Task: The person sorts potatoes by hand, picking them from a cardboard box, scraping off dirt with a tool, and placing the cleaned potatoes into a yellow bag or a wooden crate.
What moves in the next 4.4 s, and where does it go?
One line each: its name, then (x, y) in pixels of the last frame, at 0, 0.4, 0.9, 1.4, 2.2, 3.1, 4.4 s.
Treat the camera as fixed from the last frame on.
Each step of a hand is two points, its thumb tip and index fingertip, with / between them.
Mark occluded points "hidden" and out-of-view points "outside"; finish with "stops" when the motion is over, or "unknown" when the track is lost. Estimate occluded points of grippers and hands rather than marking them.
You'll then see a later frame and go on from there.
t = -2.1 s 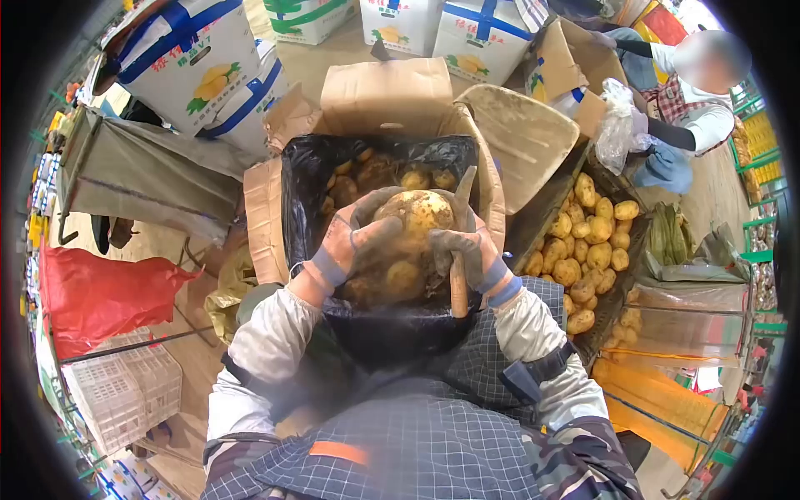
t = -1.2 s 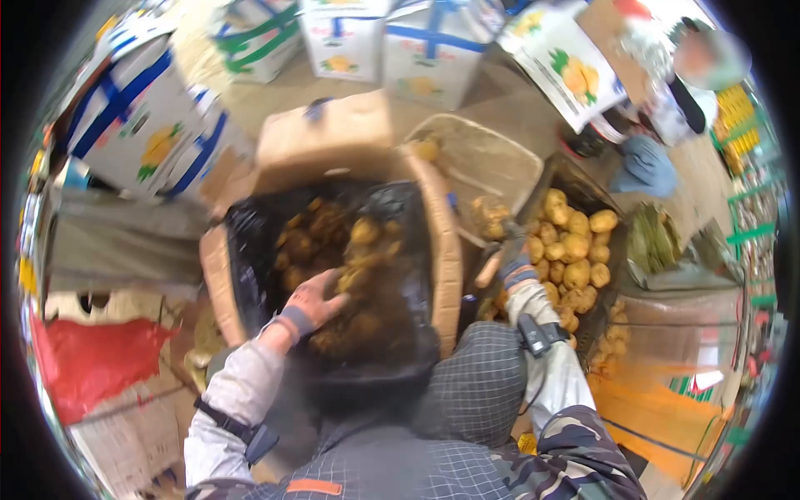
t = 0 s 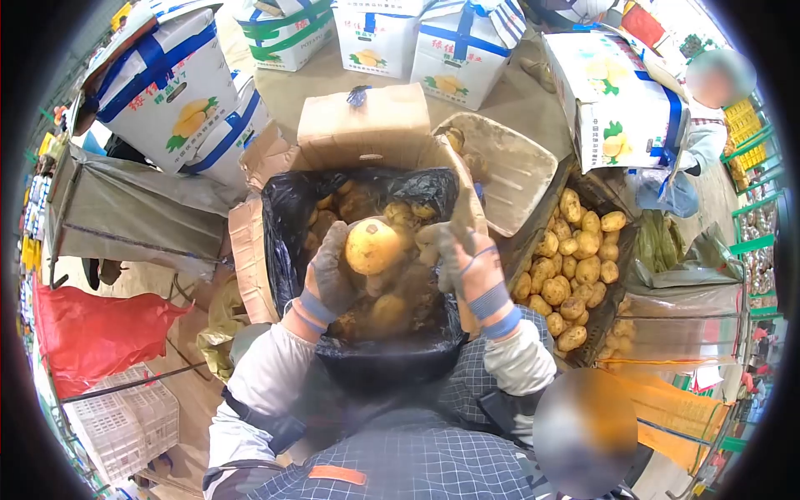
wooden-handled knife: (460, 256) (441, 255) (432, 268) (421, 276) (420, 273) (477, 246) (436, 302)
small oval yellow potato: (374, 246) (385, 254) (395, 250) (384, 253) (398, 244) (487, 196) hidden
left hand: (340, 224)/(380, 224) (384, 273)/(385, 223) (400, 271)/(396, 223) (386, 254)/(385, 226) (381, 248)/(387, 219) (343, 217)/(342, 212) (349, 254)/(380, 250)
right hand: (432, 236)/(428, 232) (414, 229)/(412, 226) (419, 232)/(402, 225) (412, 241)/(392, 234) (435, 220)/(397, 232) (526, 186)/(477, 180) (398, 275)/(399, 252)

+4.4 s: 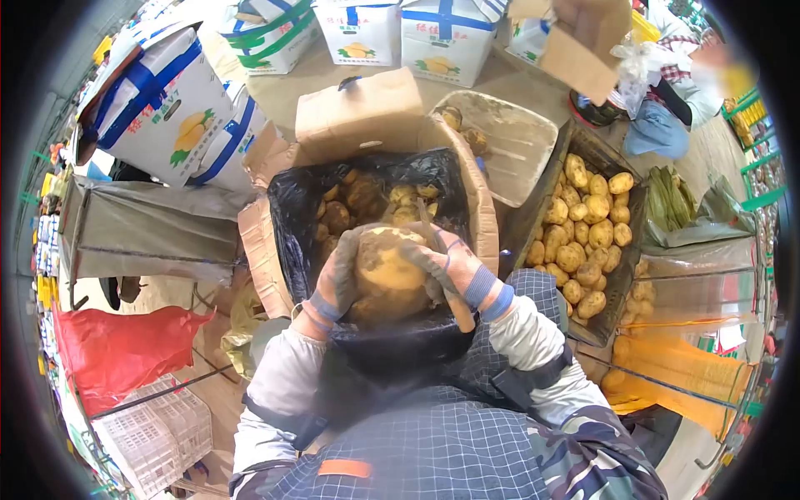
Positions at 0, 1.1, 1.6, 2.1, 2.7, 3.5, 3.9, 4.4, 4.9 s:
wooden-handled knife: (444, 272) (423, 252) (409, 262) (419, 264) (417, 257) (444, 238) (434, 238) (443, 228) (451, 269)
large plump yellow potato: (390, 259) (393, 219) (365, 241) (381, 232) (375, 230) (374, 231) (367, 222) (369, 241) (298, 256)
left hand: (353, 234)/(384, 228) (345, 201)/(355, 187) (341, 208)/(349, 208) (362, 218)/(357, 195) (372, 227)/(356, 194) (334, 222)/(371, 203) (338, 217)/(361, 200) (376, 277)/(344, 225) (285, 254)/(276, 230)
right hand: (402, 249)/(403, 228) (423, 203)/(394, 212) (389, 229)/(378, 237) (406, 214)/(386, 236) (408, 200)/(384, 229) (419, 203)/(417, 202) (421, 237)/(411, 201) (420, 218)/(422, 205) (418, 236)/(416, 228)

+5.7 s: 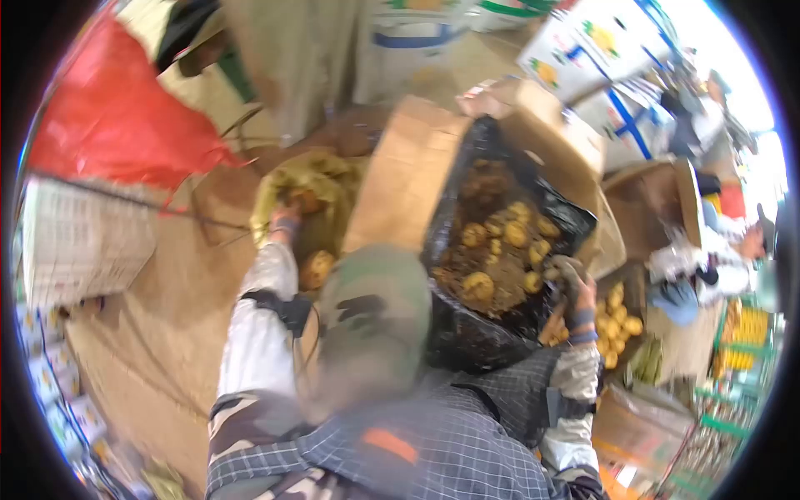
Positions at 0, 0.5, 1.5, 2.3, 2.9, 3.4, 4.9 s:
wooden-handled knife: (559, 306) (551, 305) (577, 304) (549, 292) (570, 296) (547, 297) (584, 290)
long dirt-spotted potato: hidden hidden (568, 273) (535, 271) (562, 270) (538, 270) (575, 260)
left hand: (298, 208)/(293, 202) (472, 177)/(467, 165) (573, 250)/(569, 248) (543, 259)/(531, 250) (581, 275)/(568, 246) (561, 259)/(550, 247) (574, 253)/(576, 229)
right hand: (570, 263)/(558, 258) (551, 265)/(555, 258) (577, 288)/(578, 274) (547, 283)/(539, 266) (570, 261)/(565, 251) (553, 260)/(547, 256) (597, 263)/(576, 248)

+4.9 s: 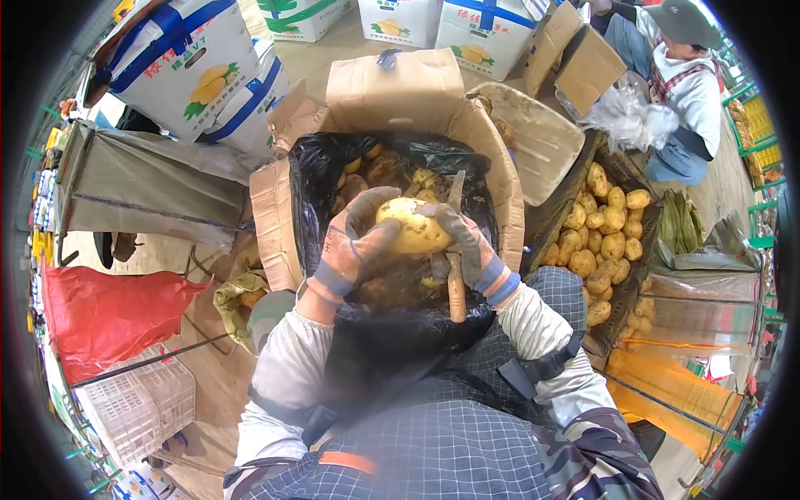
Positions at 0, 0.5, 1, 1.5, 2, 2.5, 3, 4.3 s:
wooden-handled knife: (454, 247) (470, 263) (480, 286) (482, 272) (727, 420) (637, 296) (505, 227) (476, 240)
long dirt-spotted potato: (414, 226) (430, 239) (440, 266) (445, 236) hidden hidden hidden hidden
left hand: (396, 225)/(396, 193) (408, 247)/(410, 205) (417, 269)/(420, 233) (388, 236)/(410, 211) (418, 264)/(426, 259) (381, 239)/(367, 236) (380, 296)/(373, 285) (414, 209)/(418, 192)
right hand: (443, 211)/(418, 208) (455, 230)/(430, 220) (460, 262)/(440, 248) (475, 233)/(442, 223) unknown

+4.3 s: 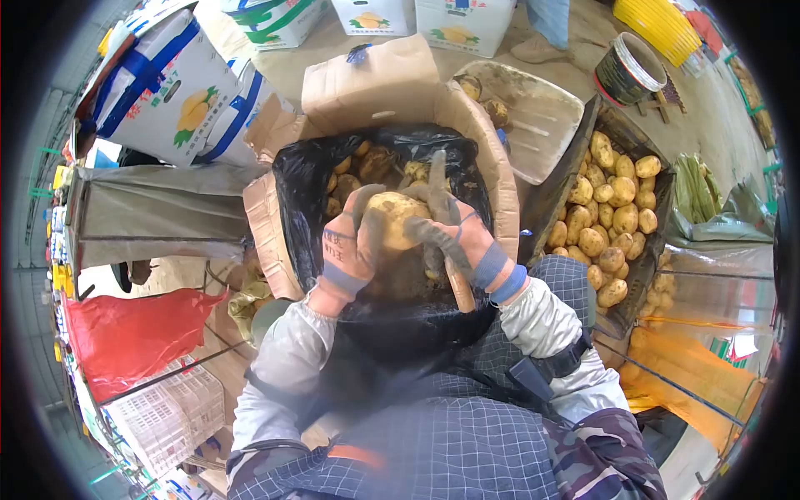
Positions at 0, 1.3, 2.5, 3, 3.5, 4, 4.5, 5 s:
wooden-handled knife: (446, 235) (450, 230) (447, 226) (434, 258) (454, 273) (442, 250) (460, 206) (461, 250)
smooth oval yellow potato: (396, 220) (395, 213) (294, 201) (365, 247) (243, 321) hidden hidden hidden
left hand: (376, 211)/(382, 192) (359, 191)/(384, 201) (263, 203)/(279, 170) (368, 246)/(375, 211) (222, 321)/(227, 314) (228, 230)/(231, 217) (356, 243)/(352, 229) (385, 247)/(390, 208)
right hand: (409, 225)/(406, 199) (417, 209)/(414, 193) (420, 197)/(414, 192) (421, 232)/(406, 234) (426, 229)/(418, 223) (415, 222)/(414, 216) (441, 205)/(442, 191) (419, 219)/(422, 199)

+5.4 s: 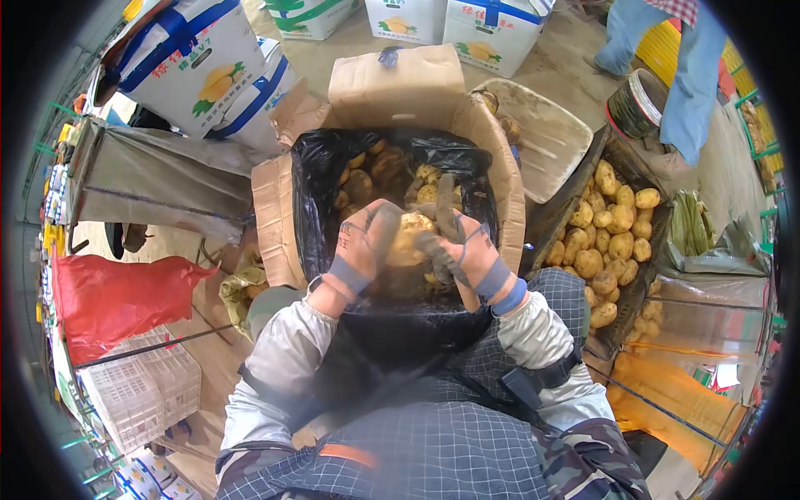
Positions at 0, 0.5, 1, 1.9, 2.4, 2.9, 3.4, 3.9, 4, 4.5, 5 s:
wooden-handled knife: (455, 246) (465, 228) (468, 234) (465, 241) (453, 235) (445, 234) (442, 243) (455, 242) (457, 247) (455, 232) (449, 225)
blemished yellow potato: (408, 239) (415, 212) (397, 220) (424, 220) (407, 224) (393, 221) (396, 230) (399, 230) (400, 233) (408, 232) (413, 225)
left hand: (392, 211)/(401, 219) (382, 190)/(399, 176) (386, 247)/(387, 184) (418, 226)/(416, 180) (370, 195)/(380, 183) (388, 214)/(398, 200) (388, 205)/(400, 197) (377, 207)/(405, 198) (375, 206)/(408, 199) (398, 216)/(416, 205) (431, 251)/(424, 197)
right hand: (418, 237)/(416, 214) (432, 212)/(435, 183) (452, 203)/(435, 199) (433, 246)/(430, 193) (412, 250)/(420, 191) (435, 228)/(430, 193) (441, 242)/(424, 212) (444, 236)/(436, 220) (442, 240)/(434, 227) (449, 229)/(443, 207) (440, 235)/(446, 208)

